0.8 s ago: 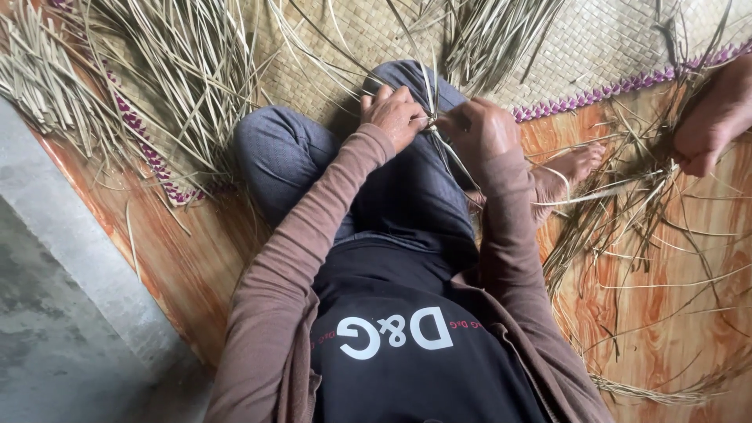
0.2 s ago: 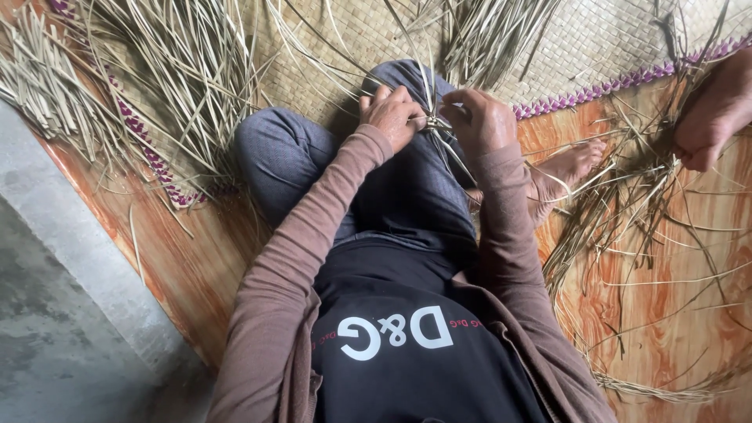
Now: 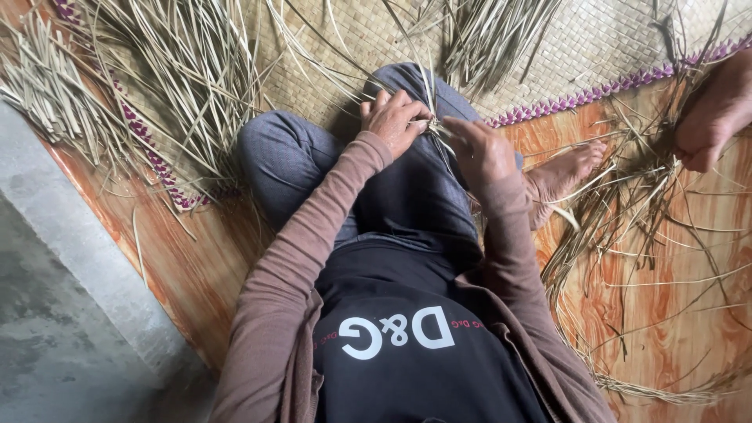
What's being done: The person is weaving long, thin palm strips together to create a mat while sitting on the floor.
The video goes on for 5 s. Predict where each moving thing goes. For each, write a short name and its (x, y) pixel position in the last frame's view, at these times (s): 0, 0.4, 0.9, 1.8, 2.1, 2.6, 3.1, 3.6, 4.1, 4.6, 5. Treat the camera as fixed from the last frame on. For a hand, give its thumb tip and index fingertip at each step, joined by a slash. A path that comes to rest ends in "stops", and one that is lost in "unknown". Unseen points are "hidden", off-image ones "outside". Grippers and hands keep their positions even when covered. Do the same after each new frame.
partly woven bunch of palm strips: (434, 123) (435, 130) (417, 142) (405, 152) (400, 149) (401, 145) (399, 148) (402, 147) (411, 153) stops
left hand: (425, 125)/(421, 122) (421, 131)/(422, 126) (400, 142)/(402, 140) (380, 35)/(356, 8) (372, 72)/(343, 41) (412, 156)/(405, 152) (401, 160)/(398, 158) (408, 159)/(405, 153) (415, 162)/(411, 155) (419, 160)/(417, 151) (420, 154)/(415, 150)
right hand: (449, 141)/(443, 121) (436, 160)/(456, 141) (416, 161)/(433, 141) (426, 173)/(410, 161) (424, 166)/(411, 154) (420, 168)/(412, 159) (417, 149)/(416, 147) (417, 149)/(425, 147) (422, 169)/(427, 163) (425, 165)/(423, 156) (421, 171)/(420, 165)

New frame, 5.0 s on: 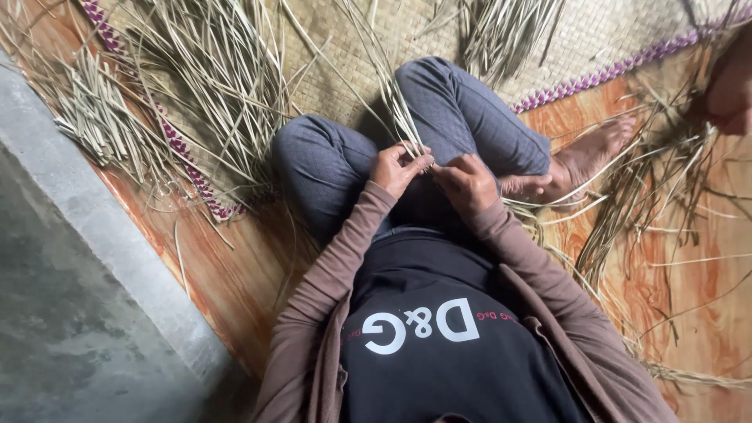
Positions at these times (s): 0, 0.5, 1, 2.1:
partly woven bunch of palm strips: (421, 156) (432, 151) (447, 148) (442, 199)
left hand: (433, 157)/(428, 154) (390, 74)/(383, 87) (386, 52)/(375, 61) (316, 183)/(308, 185)
right hand: (434, 174)/(433, 168) (446, 173)/(436, 165) (467, 173)/(469, 158) (398, 223)/(389, 218)

